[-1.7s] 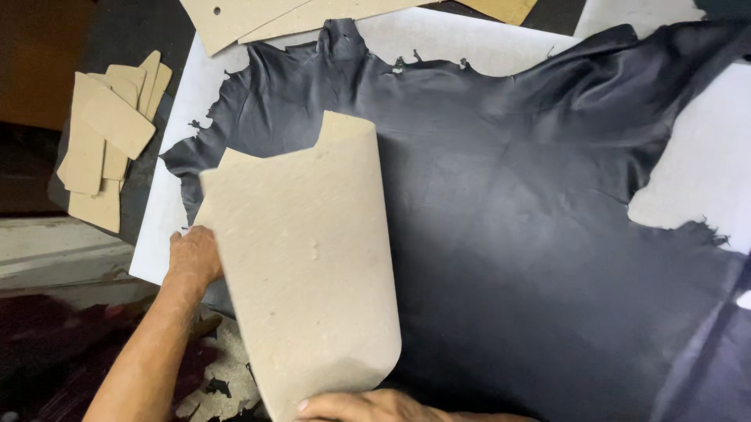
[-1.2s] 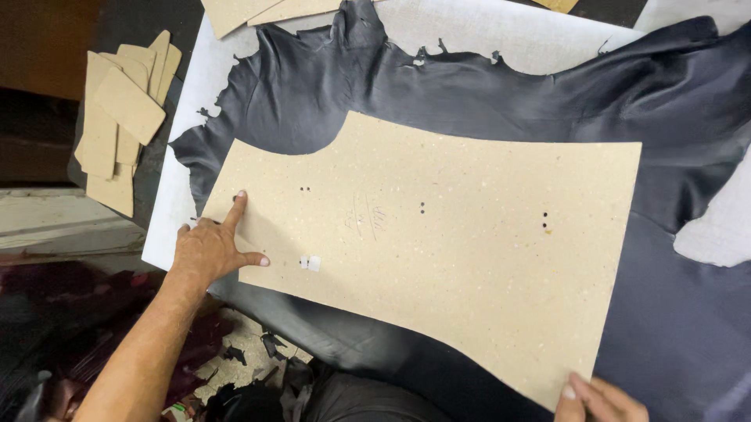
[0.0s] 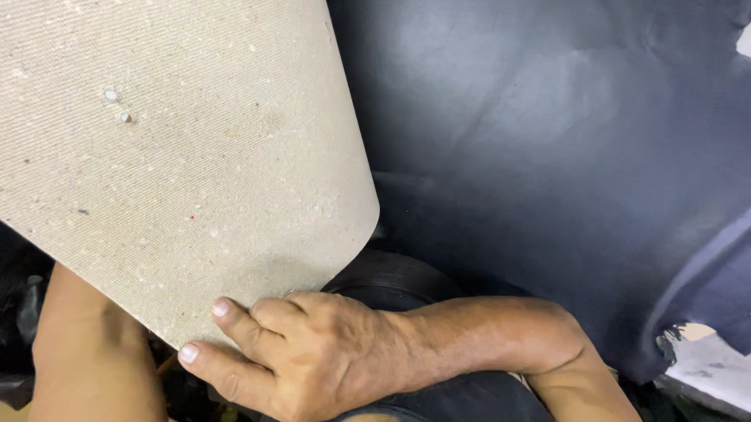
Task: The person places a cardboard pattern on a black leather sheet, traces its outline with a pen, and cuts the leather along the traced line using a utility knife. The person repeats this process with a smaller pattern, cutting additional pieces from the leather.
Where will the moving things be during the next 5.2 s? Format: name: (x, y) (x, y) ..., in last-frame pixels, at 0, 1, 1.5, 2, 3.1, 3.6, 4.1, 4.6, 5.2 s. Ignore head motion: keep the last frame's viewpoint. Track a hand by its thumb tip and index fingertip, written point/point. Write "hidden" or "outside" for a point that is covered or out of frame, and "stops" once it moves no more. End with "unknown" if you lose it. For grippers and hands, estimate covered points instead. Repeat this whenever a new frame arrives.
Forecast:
large beige cardboard pattern: (176, 152) (404, 50) (443, 37) (464, 25) (317, 87) (413, 76) (412, 69) (413, 56) (384, 49)
left hand: (241, 128)/(185, 53) (273, 115)/(218, 24) (155, 85)/(142, 58) (167, 67)/(161, 61) (257, 119)/(220, 14) (256, 120)/(217, 18) (252, 121)/(213, 22) (246, 123)/(208, 24) (236, 113)/(196, 31)
right hand: (237, 366)/(188, 345) (603, 170)/(666, 147) (576, 172)/(619, 158) (602, 171)/(658, 152) (393, 243)/(410, 253) (614, 175)/(638, 165) (597, 179)/(634, 154) (586, 178)/(614, 151) (582, 176)/(613, 145)

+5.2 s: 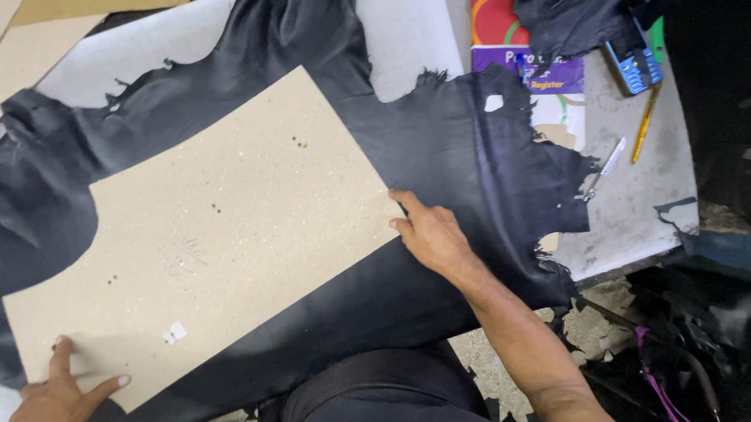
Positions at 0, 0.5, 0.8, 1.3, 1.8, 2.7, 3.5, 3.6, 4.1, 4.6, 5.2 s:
silver utility knife: (607, 168) (612, 163) (637, 208) (628, 213) (607, 273) hidden (56, 331) (43, 337) (20, 395) (17, 378) (23, 275)
right hand: (392, 219)/(393, 188) (596, 182)/(619, 163) (624, 225)/(638, 217) (617, 211)/(634, 205) (608, 276)/(603, 279) (560, 232)/(591, 203) (125, 304)/(102, 288) (112, 304)/(86, 293) (73, 339)/(60, 348) (91, 345)/(74, 355) (89, 233)/(60, 245)

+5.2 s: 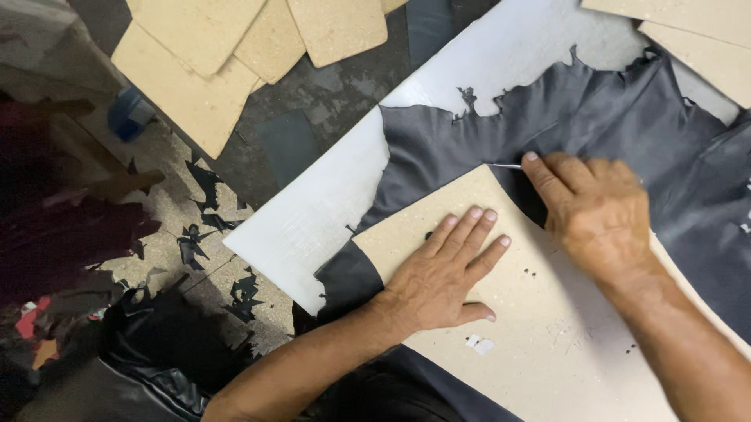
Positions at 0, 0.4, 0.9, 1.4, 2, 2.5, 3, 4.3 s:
silver utility knife: (516, 166) (540, 220) (642, 230) (748, 222) outside outside outside (452, 353)
left hand: (492, 314)/(504, 235) (487, 313)/(492, 231) (481, 314)/(481, 234) (585, 360)/(608, 273) (579, 339)/(617, 247) (602, 322)/(678, 299) outside/(691, 394) (395, 184)/(430, 181)
right hand: (556, 192)/(532, 159) (546, 249)/(539, 214) (665, 240)/(632, 222) (709, 220)/(685, 193) (714, 343)/(720, 314) outside (719, 379)/(729, 368) (457, 355)/(468, 330)

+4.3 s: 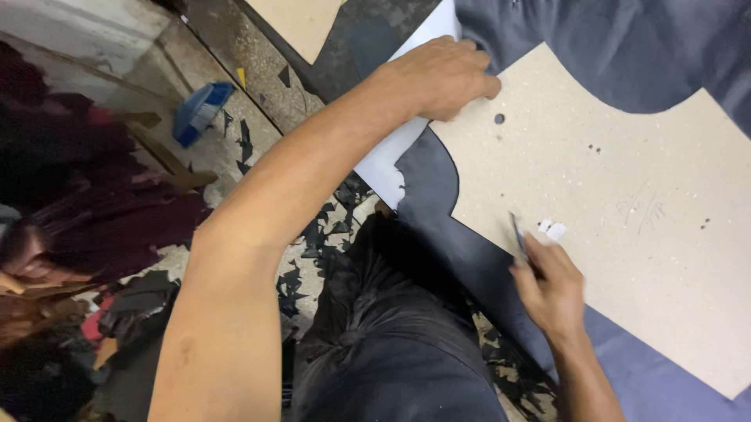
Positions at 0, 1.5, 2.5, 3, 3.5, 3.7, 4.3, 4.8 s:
silver utility knife: (520, 238) (461, 228) (695, 394) outside outside outside stops
left hand: (452, 95)/(483, 90) (457, 163)/(533, 130) (391, 172)/(434, 97) unknown
right hand: (519, 265)/(528, 239) (476, 267)/(471, 225) outside/(723, 398) outside unknown

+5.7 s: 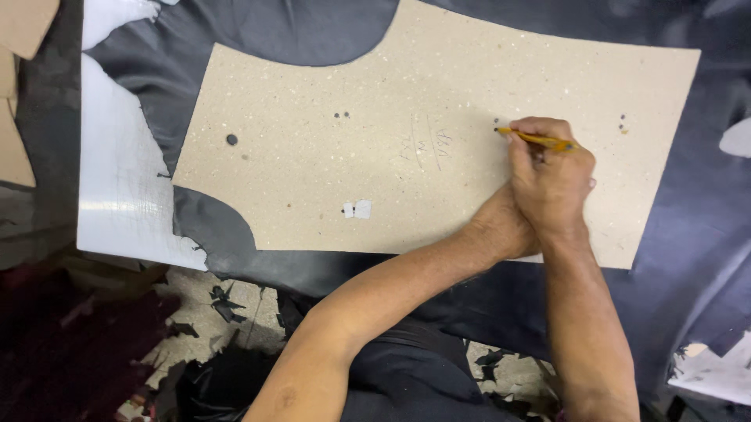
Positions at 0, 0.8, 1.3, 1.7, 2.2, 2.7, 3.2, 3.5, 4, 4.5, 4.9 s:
large beige cardboard pattern: (440, 147) (440, 147) (440, 147) (455, 144) outside hidden hidden hidden hidden hidden hidden
black leather garment panel: hidden hidden hidden hidden (446, 148) (446, 148) (446, 148) (431, 157) (441, 153) (439, 152) (452, 150)
left hand: (560, 222)/(577, 187) (540, 209)/(551, 155) (367, 107)/(341, 55) (386, 68)/(360, 42) outside (369, 227)/(385, 180) (248, 174)/(195, 122) (221, 152)/(172, 132) (197, 129)/(185, 135) (151, 148)/(145, 150) (202, 145)/(175, 151)

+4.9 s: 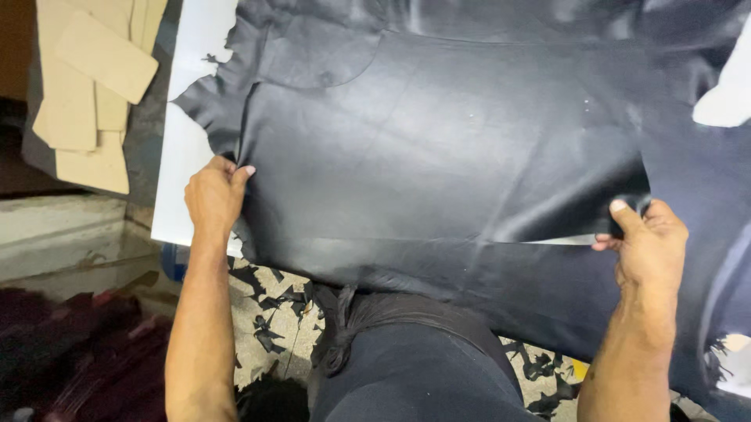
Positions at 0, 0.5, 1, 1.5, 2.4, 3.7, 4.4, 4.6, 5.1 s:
black leather hide with ragged edges: (469, 41) (469, 41) (469, 41) (469, 41) (469, 41) (513, 93) (447, 50) (441, 90) (478, 160)
black leather garment panel: (446, 152) (425, 199) (441, 218) (455, 236) (466, 210) outside outside outside hidden
left hand: (252, 164)/(233, 171) (206, 195)/(192, 186) (324, 175)/(320, 154) (370, 142)/(383, 109) (411, 122)/(411, 95) outside (250, 29)/(243, 41) (252, 75)/(255, 81) (299, 183)/(275, 163)
right hand: (623, 199)/(623, 203) (607, 294)/(607, 289) (572, 291)/(574, 295) (609, 334)/(614, 347) (631, 317)/(630, 323) (748, 167)/outside (642, 134)/(676, 129) unknown

